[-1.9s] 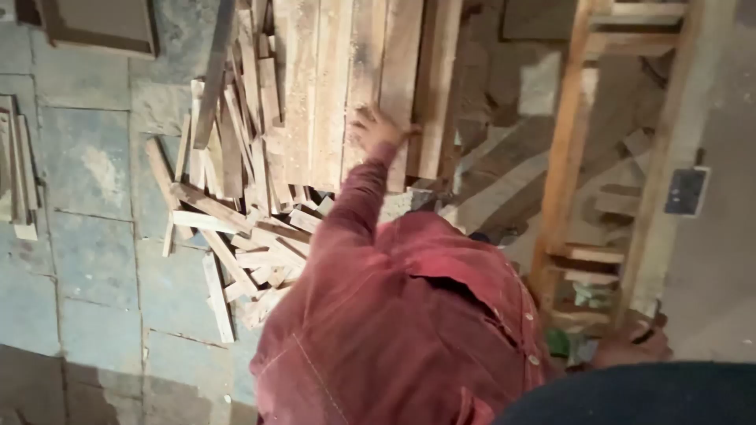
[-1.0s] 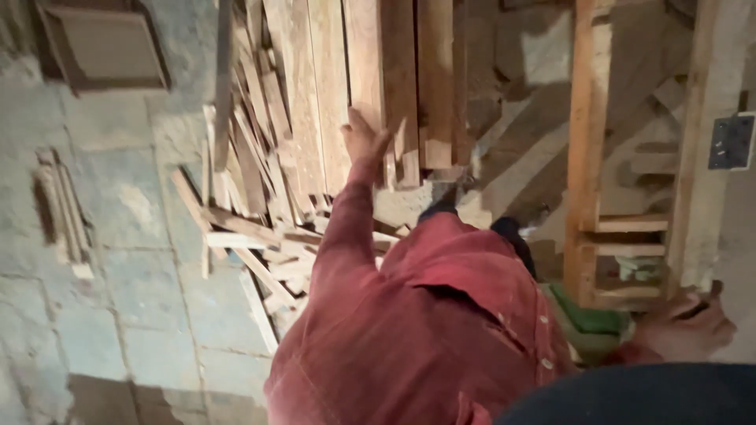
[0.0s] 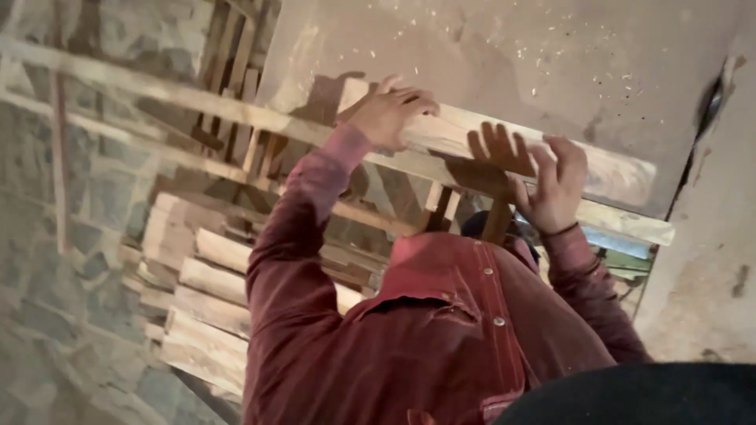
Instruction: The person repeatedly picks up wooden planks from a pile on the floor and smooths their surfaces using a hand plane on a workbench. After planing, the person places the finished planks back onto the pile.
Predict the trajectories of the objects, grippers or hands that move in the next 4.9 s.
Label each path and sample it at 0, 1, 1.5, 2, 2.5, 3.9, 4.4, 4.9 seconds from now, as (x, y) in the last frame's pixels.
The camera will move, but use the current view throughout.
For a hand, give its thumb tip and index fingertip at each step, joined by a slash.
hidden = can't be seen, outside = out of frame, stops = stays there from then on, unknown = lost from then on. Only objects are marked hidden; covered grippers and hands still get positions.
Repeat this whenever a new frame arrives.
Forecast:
wooden plank with swirled grain: (496, 142) (501, 155) (566, 148) (614, 147) (642, 43) (674, 173) (485, 153) (507, 102)
sliding saw table with wooden fence: (496, 59) (496, 59) (488, 69) (479, 63) (500, 5) (484, 54) stops
left hand: (412, 153)/(434, 112) (364, 153)/(342, 125) (455, 172)/(445, 115) (475, 190)/(497, 135) (496, 133)/(519, 71) (545, 151)/(538, 132) (513, 196)/(510, 174) (442, 171)/(440, 145)
right hand: (514, 174)/(535, 149) (494, 156)/(517, 137) (515, 156)/(553, 129) (535, 158)/(575, 136) (561, 87)/(596, 69) (597, 171)/(696, 155) (512, 117)/(514, 103) (479, 133)/(499, 83)

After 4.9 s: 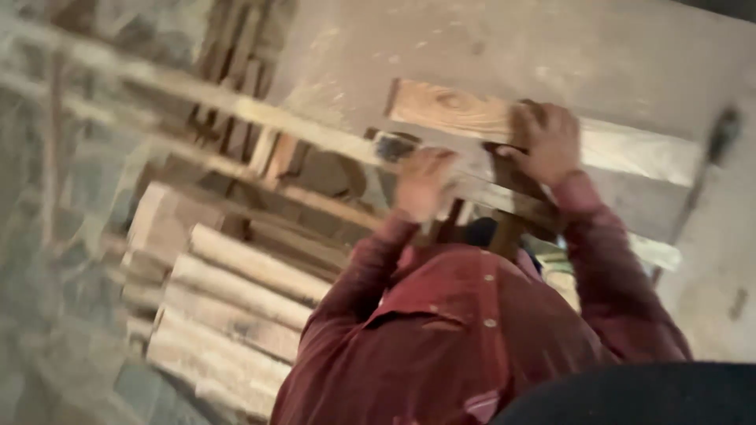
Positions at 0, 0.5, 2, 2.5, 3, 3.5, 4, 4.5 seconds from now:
wooden plank with swirled grain: (543, 130) (575, 182) (618, 96) (573, 191) (744, 113) outside outside outside
sliding saw table with wooden fence: (508, 59) (508, 59) (554, 4) (543, 131) stops
hinged wooden stop block: (396, 146) (409, 156) (419, 167) (419, 167) (419, 167) hidden hidden hidden
left hand: (461, 189)/(459, 164) (425, 169)/(396, 139) (547, 124)/(576, 61) (539, 204)/(550, 160) (660, 198)/(648, 164) outside outside outside
right hand: (498, 153)/(520, 104) (530, 179)/(558, 156) (604, 83)/(620, 66) (569, 201)/(589, 187) (585, 229)/(598, 223) (586, 224)/(597, 218) (589, 235)/(603, 222) (584, 234)/(597, 219)

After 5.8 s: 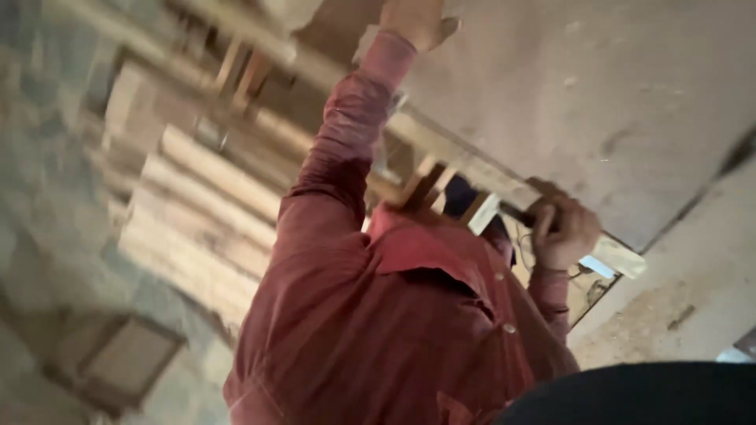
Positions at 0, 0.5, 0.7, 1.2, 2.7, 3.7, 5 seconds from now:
wooden plank with dark streak: (207, 222) (207, 222) (207, 222) (207, 222) (266, 259) (442, 132) (517, 147)
left hand: (462, 23)/(440, 8) (403, 104)/(375, 47) (404, 101)/(370, 33) (401, 105)/(372, 29) (233, 282)/(246, 260) (375, 136)/(385, 127) (373, 98)/(345, 57)
right hand: (549, 203)/(553, 201) (550, 206)/(551, 202) (548, 207)/(551, 201) (543, 205)/(547, 201) (507, 257)/(513, 244) (568, 219)/(596, 219) (491, 145)/(521, 128)

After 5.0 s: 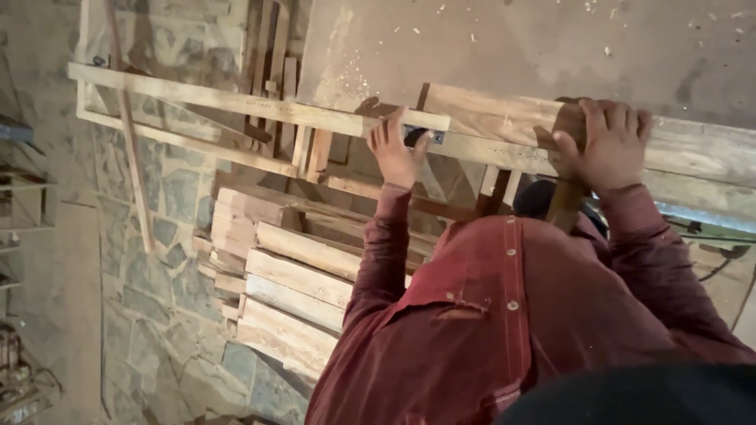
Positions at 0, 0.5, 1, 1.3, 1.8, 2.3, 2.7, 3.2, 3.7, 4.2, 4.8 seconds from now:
wooden plank with dark streak: (591, 132) (688, 155) (707, 144) (714, 112) (666, 161) (659, 162) (651, 159) (647, 68) (602, 157) (641, 156) (667, 149)
sliding saw table with wooden fence: (532, 47) (568, 37) (582, 26) (577, 9) (557, 36) (584, 32) (535, 43) (535, 43) (535, 43) (535, 43) (575, 26)
hinged wooden stop block: (424, 124) (415, 125) (415, 125) (415, 125) (415, 125) (415, 125) (415, 125) (415, 125) (420, 149) (428, 129) (458, 104)
left hand: (432, 132)/(400, 107) (530, 165)/(533, 102) (556, 182)/(574, 113) (561, 181)/(585, 113) (561, 180)/(578, 107) (567, 187)/(573, 116) (585, 139)/(592, 121) (624, 205)/(635, 160) (429, 164)/(396, 141) (432, 129)/(406, 102) (565, 193)/(583, 117)
right hand: (561, 137)/(588, 111) (604, 132)/(655, 99) (612, 148)/(656, 111) (612, 145)/(655, 105) (612, 147)/(651, 112) (620, 164)/(654, 127) (654, 208)/(681, 186) (620, 183)/(737, 64) (560, 171)/(585, 112) (589, 165)/(625, 123) (612, 143)/(647, 110)

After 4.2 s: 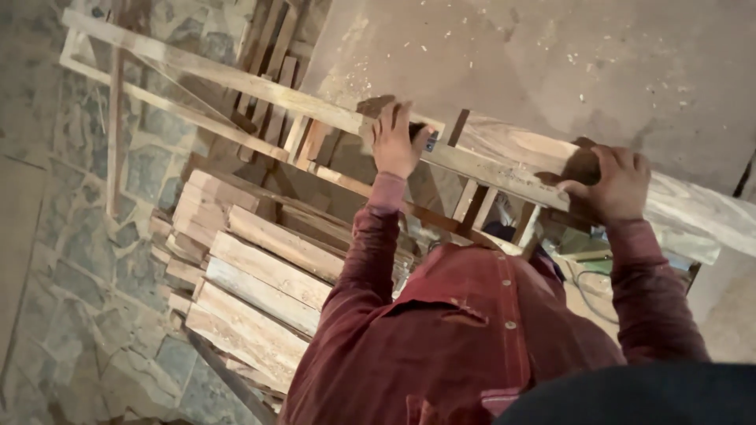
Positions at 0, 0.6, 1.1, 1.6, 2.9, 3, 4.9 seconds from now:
wooden plank with dark streak: (608, 179) (623, 171) (664, 119) (640, 114) outside outside hidden
sliding saw table with wooden fence: (543, 65) (566, 56) (603, 3) (604, 3) (600, 69) (560, 83) (541, 112)
hinged wooden stop block: (425, 130) (433, 115) stops
left hand: (429, 130)/(411, 101) (539, 208)/(563, 141) (557, 160)/(588, 100) (558, 150)/(594, 87) outside outside (321, 266)/(339, 230)
right hand: (562, 188)/(596, 156) (585, 168)/(616, 144) (632, 120)/(654, 101) (617, 111)/(644, 92) (575, 197)/(597, 173) (566, 202)/(586, 178) (585, 186)/(600, 188)

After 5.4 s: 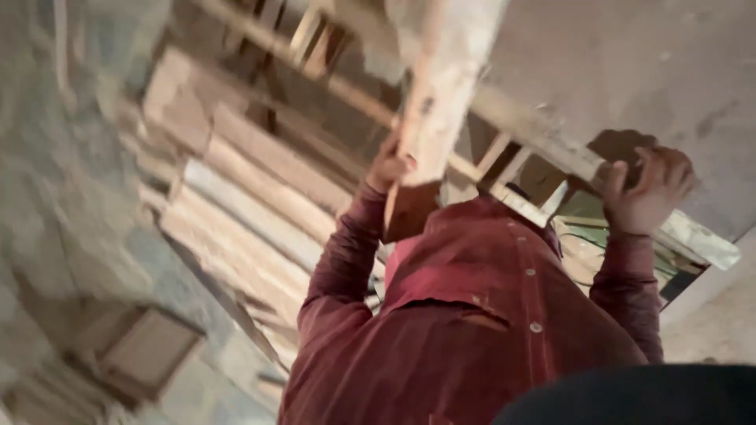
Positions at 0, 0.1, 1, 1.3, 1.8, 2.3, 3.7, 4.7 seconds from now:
knotted wooden plank: (443, 100) (369, 133) hidden hidden hidden hidden hidden hidden
pale wooden plank: hidden hidden (290, 313) (269, 299) (261, 270) (287, 233) (253, 241) (293, 275)
left hand: (418, 171)/(428, 110) (364, 183)/(366, 129) (317, 300)/(290, 326) (310, 298)/(275, 330) (304, 271)/(264, 295) (302, 253)/(276, 234) (293, 275)/(262, 279) (334, 283)/(299, 310)
right hand: (621, 169)/(634, 162) (622, 169)/(630, 157) (548, 115)/(575, 86) (531, 135)/(554, 106) (523, 140)/(543, 113) (534, 146)/(548, 125) (518, 119)/(523, 96) (538, 116)/(549, 108)

